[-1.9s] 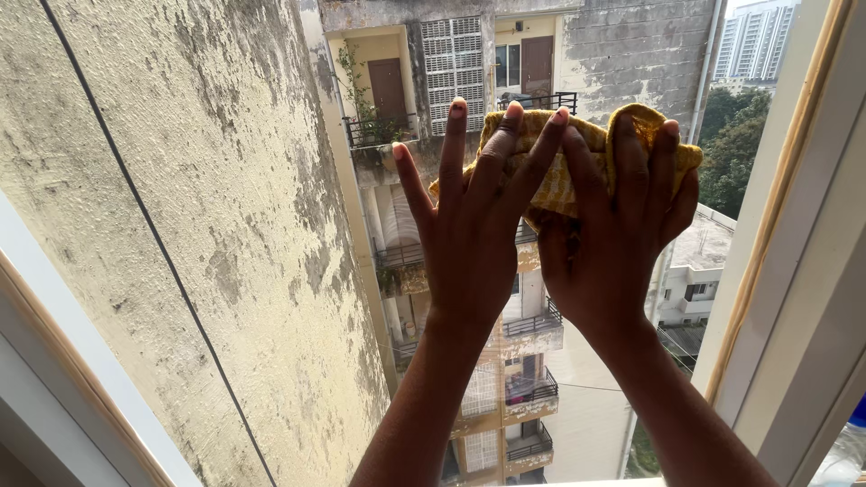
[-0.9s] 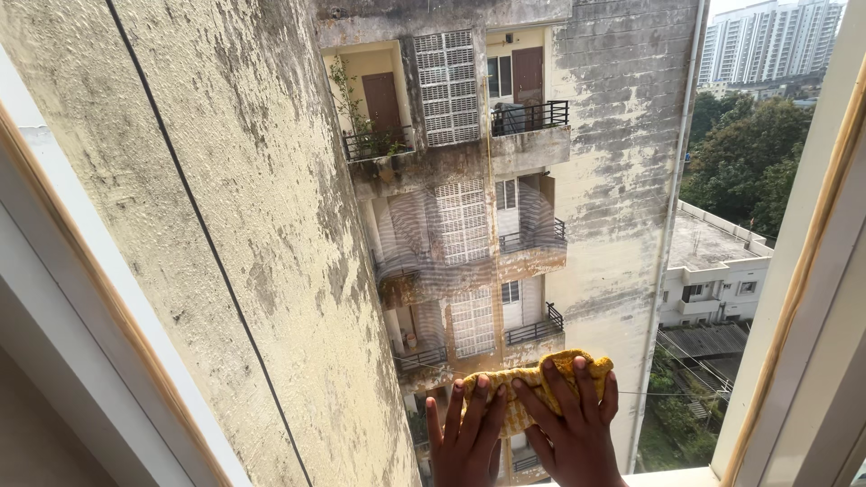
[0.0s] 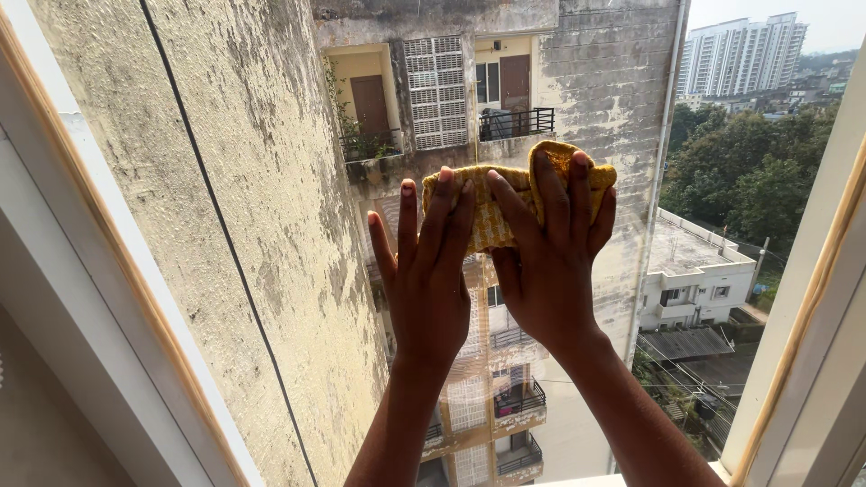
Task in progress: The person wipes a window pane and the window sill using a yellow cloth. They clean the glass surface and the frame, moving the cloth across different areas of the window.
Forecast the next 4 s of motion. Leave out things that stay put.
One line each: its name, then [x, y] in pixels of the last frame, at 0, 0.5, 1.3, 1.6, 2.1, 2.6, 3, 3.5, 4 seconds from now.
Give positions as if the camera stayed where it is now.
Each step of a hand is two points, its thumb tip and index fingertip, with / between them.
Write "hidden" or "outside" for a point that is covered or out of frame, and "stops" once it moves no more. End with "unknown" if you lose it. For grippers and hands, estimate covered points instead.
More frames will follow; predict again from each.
yellow checked cloth: [520, 200] [497, 357] [468, 140] [445, 172] [434, 320] [412, 105] [391, 160] [376, 179] [330, 103]
left hand: [444, 240]/[467, 187] [450, 393]/[460, 356] [410, 178]/[422, 128] [396, 215]/[399, 167] [393, 353]/[408, 317] [298, 160]/[267, 89] [276, 142]/[245, 73] [282, 144]/[230, 61] [282, 171]/[183, 57]
right hand: [492, 238]/[495, 180] [485, 393]/[479, 347] [450, 178]/[442, 116] [428, 215]/[420, 157] [422, 346]/[421, 315] [415, 133]/[424, 79] [363, 217]/[364, 151] [360, 224]/[347, 175] [301, 143]/[301, 84]

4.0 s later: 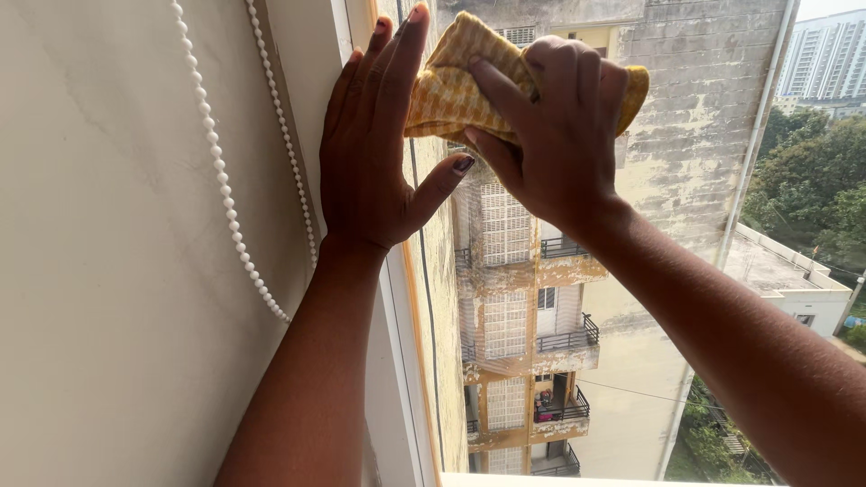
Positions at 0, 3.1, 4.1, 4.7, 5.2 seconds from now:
yellow checked cloth: [511, 89] outside outside outside outside
left hand: [479, 155]/[409, 35] [467, 202]/[474, 185] outside outside outside
right hand: [471, 129]/[487, 69] outside outside outside outside

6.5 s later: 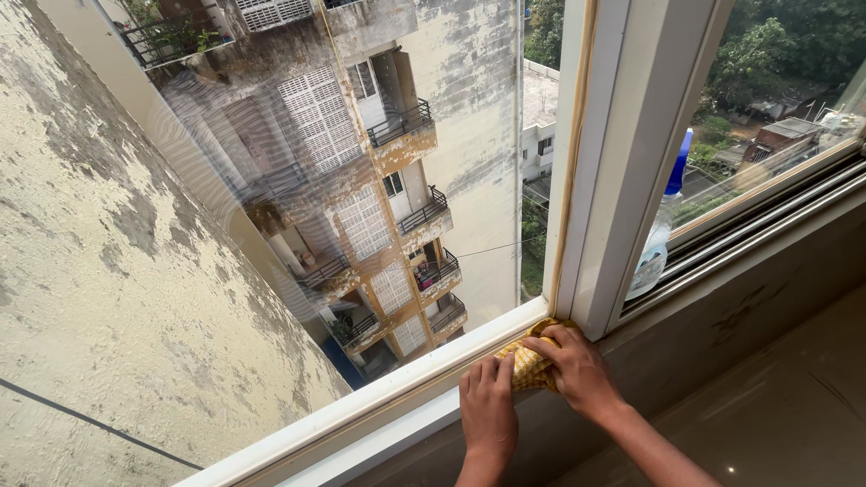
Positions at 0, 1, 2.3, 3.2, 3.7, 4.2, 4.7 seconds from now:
yellow checked cloth: [533, 358] [426, 410] [381, 430] [268, 476] [338, 441] [428, 404] [505, 325]
left hand: [499, 391]/[506, 355] [388, 446]/[399, 406] [345, 453]/[352, 422] outside/[239, 462] [332, 472]/[302, 435] [395, 438]/[394, 398] [473, 363]/[477, 338]
right hand: [550, 362]/[526, 340] [435, 416]/[420, 390] [398, 441]/[378, 403] [295, 481]/[266, 450] [360, 444]/[334, 415] [450, 402]/[421, 379] [517, 347]/[507, 320]

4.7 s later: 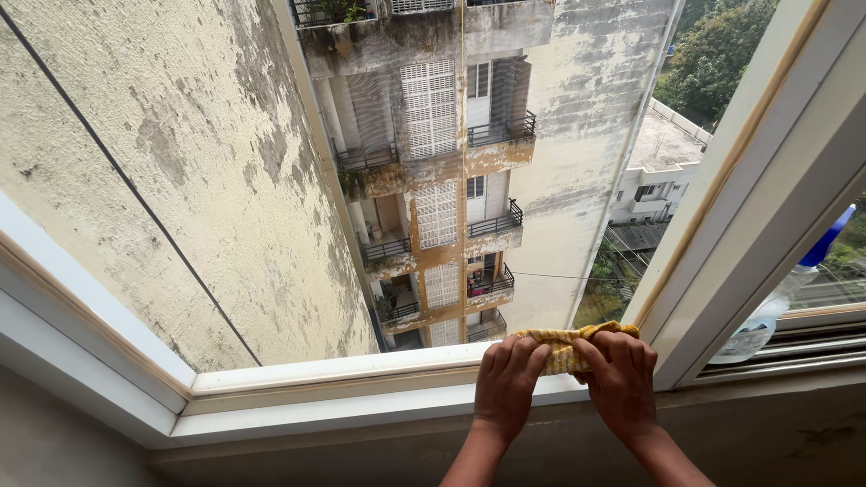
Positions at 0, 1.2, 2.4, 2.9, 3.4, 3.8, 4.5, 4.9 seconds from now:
yellow checked cloth: [574, 348] [423, 359] [390, 350] [372, 341] [355, 276] [353, 311] [313, 222] [345, 290]
left hand: [532, 370]/[544, 349] [389, 386]/[394, 356] [352, 372]/[358, 352] [331, 370]/[339, 338] [312, 302]/[301, 278] [308, 342]/[305, 313] [264, 254]/[247, 230] [296, 315]/[297, 290]
right hand: [576, 373]/[577, 343] [438, 381]/[424, 355] [409, 361]/[385, 338] [395, 356]/[358, 336] [352, 305]/[342, 262] [364, 331]/[332, 299] [301, 257]/[286, 211] [356, 307]/[329, 276]

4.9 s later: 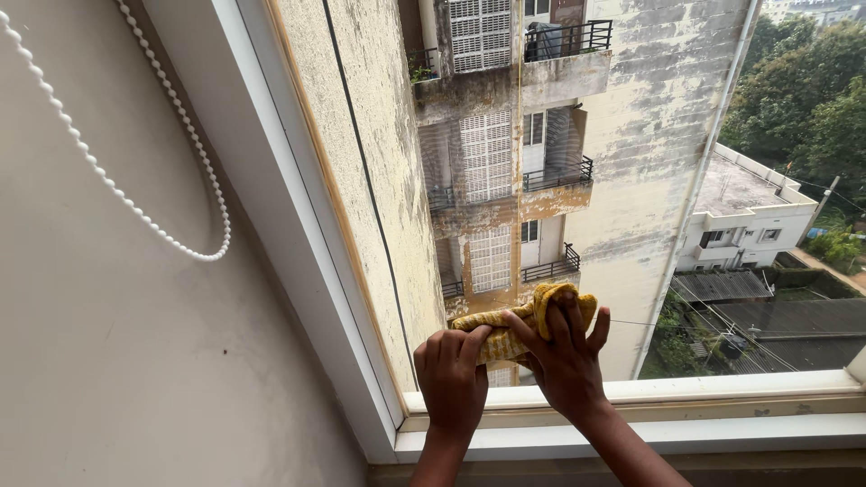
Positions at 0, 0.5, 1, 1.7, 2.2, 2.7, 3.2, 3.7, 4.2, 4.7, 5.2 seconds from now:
yellow checked cloth: [520, 326] [517, 219] [530, 257] [504, 223] [553, 117] [492, 122] outside outside outside outside outside
left hand: [475, 350]/[484, 327] [455, 243]/[456, 218] [477, 279]/[486, 257] [456, 257]/[460, 229] [478, 142]/[493, 112] [449, 157]/[458, 119] [474, 23]/outside [408, 28]/outside outside outside outside
right hand: [520, 343]/[506, 313] [504, 243]/[507, 196] [521, 273]/[531, 247] [472, 254]/[504, 217] [518, 146]/[559, 113] [476, 151]/[499, 116] [506, 16]/outside [434, 39]/outside outside outside outside

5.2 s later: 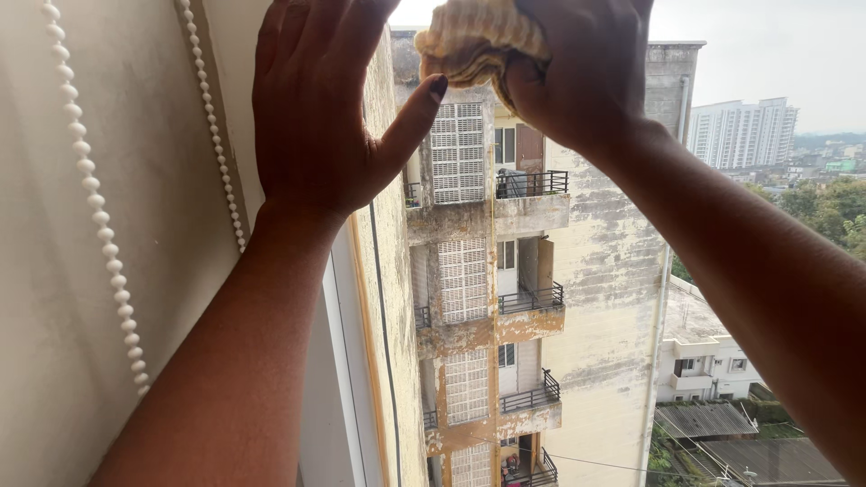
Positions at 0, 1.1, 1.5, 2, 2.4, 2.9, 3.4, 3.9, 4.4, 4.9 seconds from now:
yellow checked cloth: [503, 38] outside [452, 104] outside [451, 34] [520, 104] [724, 57] [545, 227] [715, 183] [647, 198]
left hand: [421, 88]/outside [413, 112]/outside [419, 131]/outside [422, 133]/outside [415, 136]/[360, 2] [459, 116]/[423, 12] [491, 105]/[447, 8] [485, 109]/[440, 10] [485, 112]/[446, 18] [493, 116]/[458, 23]
right hand: [527, 50]/[517, 12] outside [405, 149]/[402, 80] outside unknown

